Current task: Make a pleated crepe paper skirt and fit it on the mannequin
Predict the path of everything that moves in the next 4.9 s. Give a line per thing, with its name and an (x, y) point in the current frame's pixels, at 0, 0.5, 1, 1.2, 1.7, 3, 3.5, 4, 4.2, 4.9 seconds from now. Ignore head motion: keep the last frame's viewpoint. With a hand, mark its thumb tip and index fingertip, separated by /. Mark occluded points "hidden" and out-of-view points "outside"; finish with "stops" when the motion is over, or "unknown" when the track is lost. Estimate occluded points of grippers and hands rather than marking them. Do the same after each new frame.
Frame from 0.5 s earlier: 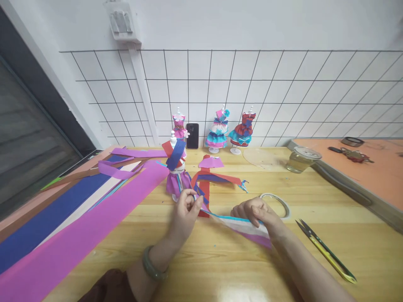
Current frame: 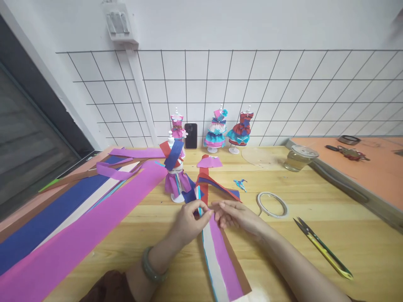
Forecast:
multicolored striped crepe paper panel: (215, 231) (217, 225) (206, 220) (207, 216) (210, 211) (217, 250) (217, 257) (216, 256) (220, 247) (207, 212)
short dark blue crepe paper strip: (190, 196) (190, 196) (190, 196) (190, 196) (190, 196) (214, 171) (216, 165) (215, 174) stops
left hand: (211, 212)/(210, 215) (217, 225)/(208, 191) (200, 199)/(202, 191) (201, 200)/(205, 197) (207, 209)/(209, 208) (205, 257)/(216, 250) (203, 261)/(216, 252) (199, 259)/(215, 244) (204, 253)/(217, 238) (206, 215)/(206, 210)
right hand: (221, 204)/(213, 206) (237, 187)/(244, 173) (232, 190)/(234, 179) (241, 184)/(242, 175) (230, 165)/(232, 154) (251, 172)/(250, 167) (229, 165)/(229, 162) (244, 216)/(234, 214) (248, 207)/(242, 205) (208, 161)/(202, 153)

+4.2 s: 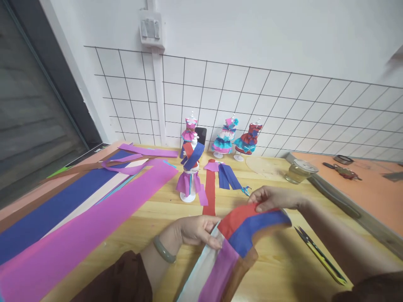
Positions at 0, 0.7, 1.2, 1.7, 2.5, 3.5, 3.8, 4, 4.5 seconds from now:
multicolored striped crepe paper panel: (232, 245) (216, 213) (216, 206) (217, 206) (211, 190) (217, 184) (219, 183) stops
left hand: (222, 248)/(231, 236) (217, 215)/(217, 210) (215, 211)/(217, 206) (214, 209)/(218, 204) (212, 203)/(213, 200) (222, 214)/(219, 210) (217, 203)/(211, 189) (227, 218)/(221, 194) (225, 215)/(224, 208)
right hand: (258, 211)/(250, 209) (217, 165)/(212, 157) (227, 206)/(227, 195) (228, 210)/(231, 195) (235, 215)/(225, 204) (233, 220)/(227, 215) (236, 215)/(230, 214) (238, 210)/(233, 214) (239, 210)/(235, 215)

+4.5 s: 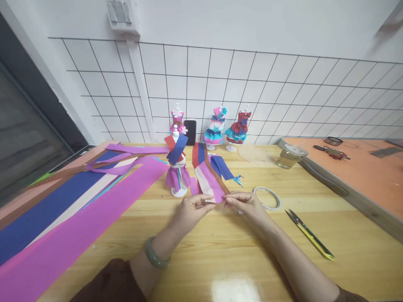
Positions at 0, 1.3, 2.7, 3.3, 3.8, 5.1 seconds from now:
left hand: (214, 207)/(214, 199) (212, 201)/(209, 202) (210, 203)/(209, 203) (211, 201)/(207, 202) stops
right hand: (228, 200)/(225, 205) (224, 199)/(225, 202) (224, 202)/(225, 204) (223, 202)/(225, 203) (224, 202)/(222, 197) (229, 201)/(222, 198)

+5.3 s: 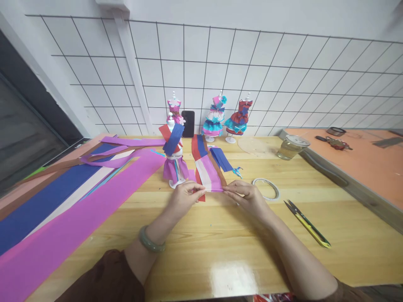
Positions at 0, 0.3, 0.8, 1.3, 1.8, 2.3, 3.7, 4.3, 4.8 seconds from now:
left hand: (206, 191)/(206, 191) (205, 191)/(205, 191) (207, 192)/(205, 193) (208, 197)/(206, 195) (209, 196)/(205, 199) (210, 198)/(206, 199) (216, 199)/(215, 194) (216, 199)/(215, 194) (212, 198)/(211, 191)
right hand: (227, 193)/(220, 191) (227, 193)/(221, 192) (224, 192)/(224, 195) (224, 194)/(226, 197) (226, 194)/(227, 195) (226, 195)/(228, 196) (223, 194)/(223, 192) (220, 200)/(219, 192) (222, 197)/(220, 191)

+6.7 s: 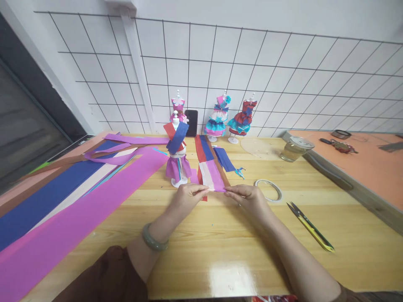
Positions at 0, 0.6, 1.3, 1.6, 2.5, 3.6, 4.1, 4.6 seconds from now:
left hand: (208, 192)/(211, 191) (209, 191)/(211, 191) (211, 195)/(206, 193) (212, 195)/(207, 190) (218, 199)/(216, 194) (215, 194)/(213, 196) stops
right hand: (228, 194)/(223, 190) (227, 193)/(226, 192) (225, 196)/(228, 197) (226, 196)/(226, 191) (222, 201)/(218, 194) (223, 196)/(221, 192) (224, 199)/(221, 193) (226, 198)/(224, 194)

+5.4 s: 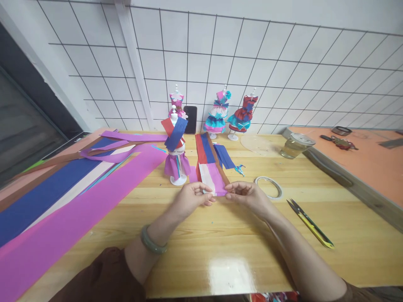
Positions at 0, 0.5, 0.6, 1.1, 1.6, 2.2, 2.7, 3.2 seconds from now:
left hand: (215, 195)/(211, 192) (213, 194)/(211, 189) (213, 193)/(211, 188) (212, 193)/(210, 186) (210, 191)/(210, 185) (210, 191)/(210, 186) (209, 191)/(210, 186) (208, 190)/(209, 185)
right hand: (227, 197)/(225, 190) (227, 194)/(223, 186) (228, 193)/(224, 185) (228, 194)/(226, 187) (229, 192)/(226, 189) stops

